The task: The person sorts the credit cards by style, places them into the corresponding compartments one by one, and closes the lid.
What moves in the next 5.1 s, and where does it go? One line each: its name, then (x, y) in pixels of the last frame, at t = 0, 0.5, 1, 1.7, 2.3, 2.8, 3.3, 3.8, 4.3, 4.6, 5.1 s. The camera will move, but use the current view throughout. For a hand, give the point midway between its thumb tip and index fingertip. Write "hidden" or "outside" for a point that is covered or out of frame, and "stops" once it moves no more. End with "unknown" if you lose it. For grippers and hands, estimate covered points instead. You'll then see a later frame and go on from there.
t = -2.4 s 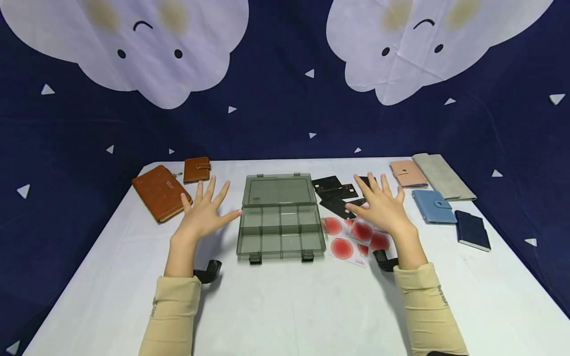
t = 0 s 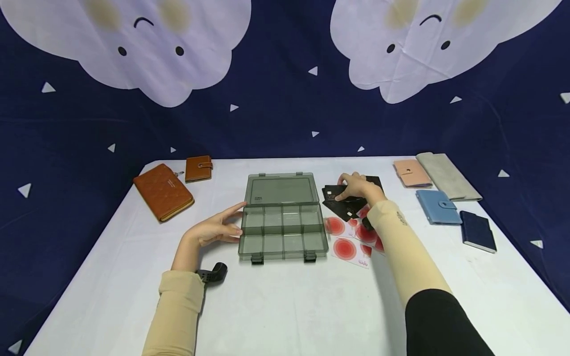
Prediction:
black credit card: (337, 192) (339, 186) (304, 185) (263, 216) (260, 219) stops
right hand: (339, 192) (343, 183) (312, 180) (274, 206) (271, 213) (270, 216) (291, 190) (325, 189) (335, 198) (337, 200) (339, 191)

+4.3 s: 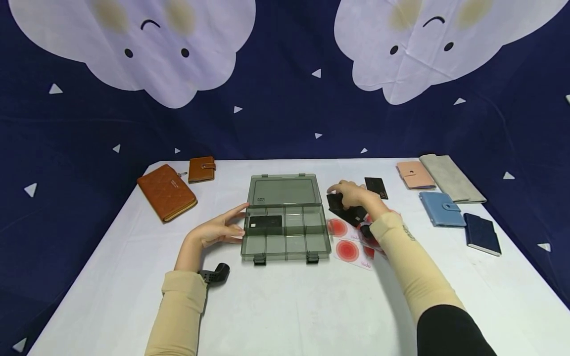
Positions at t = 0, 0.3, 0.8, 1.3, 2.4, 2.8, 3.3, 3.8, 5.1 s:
black credit card: (341, 202) (342, 201) (343, 196) (338, 198) (303, 216) (303, 218) stops
black credit card: (346, 213) (346, 213) (346, 213) (346, 213) hidden hidden hidden (347, 213) (338, 192)
right hand: (338, 199) (340, 201) (342, 192) (341, 183) (310, 213) (311, 215) (313, 213) (342, 207) (346, 192)

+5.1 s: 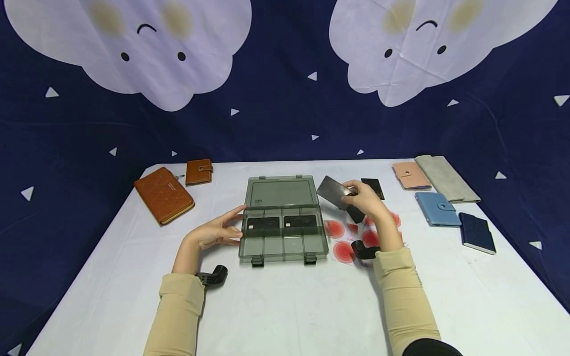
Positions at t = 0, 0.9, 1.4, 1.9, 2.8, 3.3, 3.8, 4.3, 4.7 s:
black credit card: (335, 193) (317, 194) (276, 201) (263, 219) (263, 223) stops
right hand: (343, 193) (314, 184) (280, 196) (275, 211) (278, 209) (325, 190) (350, 196) (354, 194) (348, 193)

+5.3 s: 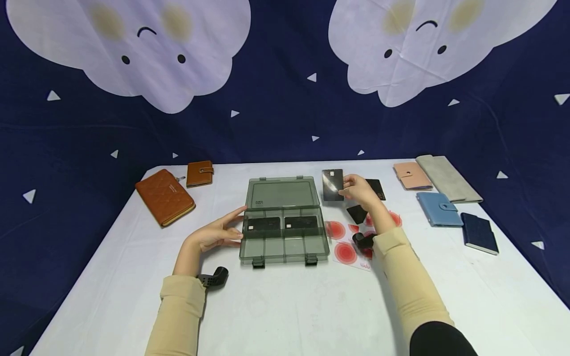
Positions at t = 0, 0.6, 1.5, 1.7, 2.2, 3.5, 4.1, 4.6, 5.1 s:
black credit card: (333, 185) (308, 200) (302, 220) stops
black credit card: (357, 214) (357, 214) (357, 214) (357, 214) (357, 214) (352, 202) (319, 186) (289, 198) (269, 216)
right hand: (342, 187) (316, 195) (305, 214) (307, 215) (332, 206) (340, 199) (317, 168) (293, 185) (280, 207)

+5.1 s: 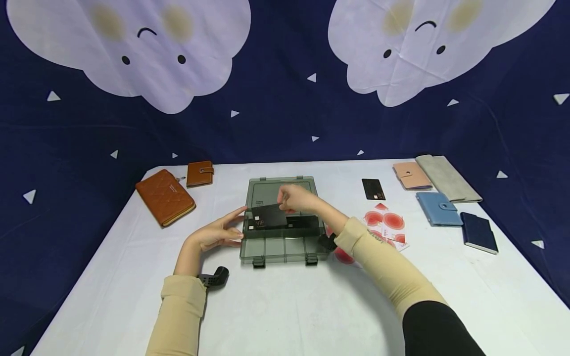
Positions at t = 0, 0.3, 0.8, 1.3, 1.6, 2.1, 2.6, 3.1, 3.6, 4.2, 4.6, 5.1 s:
black credit card: (373, 189) (373, 189) (373, 189) (373, 189) (373, 189) (366, 191) (349, 198) (348, 200) (350, 194) (321, 195) (304, 213) (302, 220)
right hand: (280, 207) (278, 214) (278, 215) (299, 194) (335, 186) (355, 205) (346, 192) (350, 195) (354, 185) (330, 186) (311, 200) (308, 214)

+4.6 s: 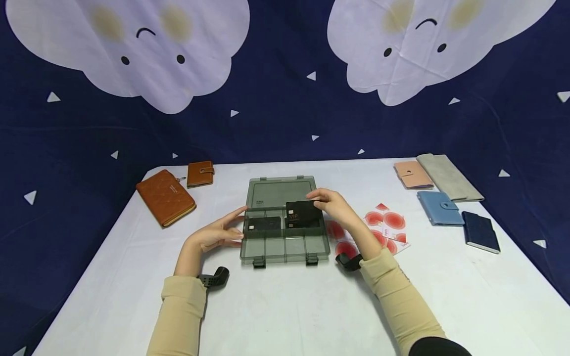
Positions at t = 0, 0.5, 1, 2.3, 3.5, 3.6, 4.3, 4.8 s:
white card with red circle: (338, 230) hidden hidden (343, 222) (285, 221) (277, 223) (266, 247) (263, 248)
right hand: (311, 200) (309, 214) (310, 212) (343, 225) (294, 204) (286, 212) (277, 242) (275, 244)

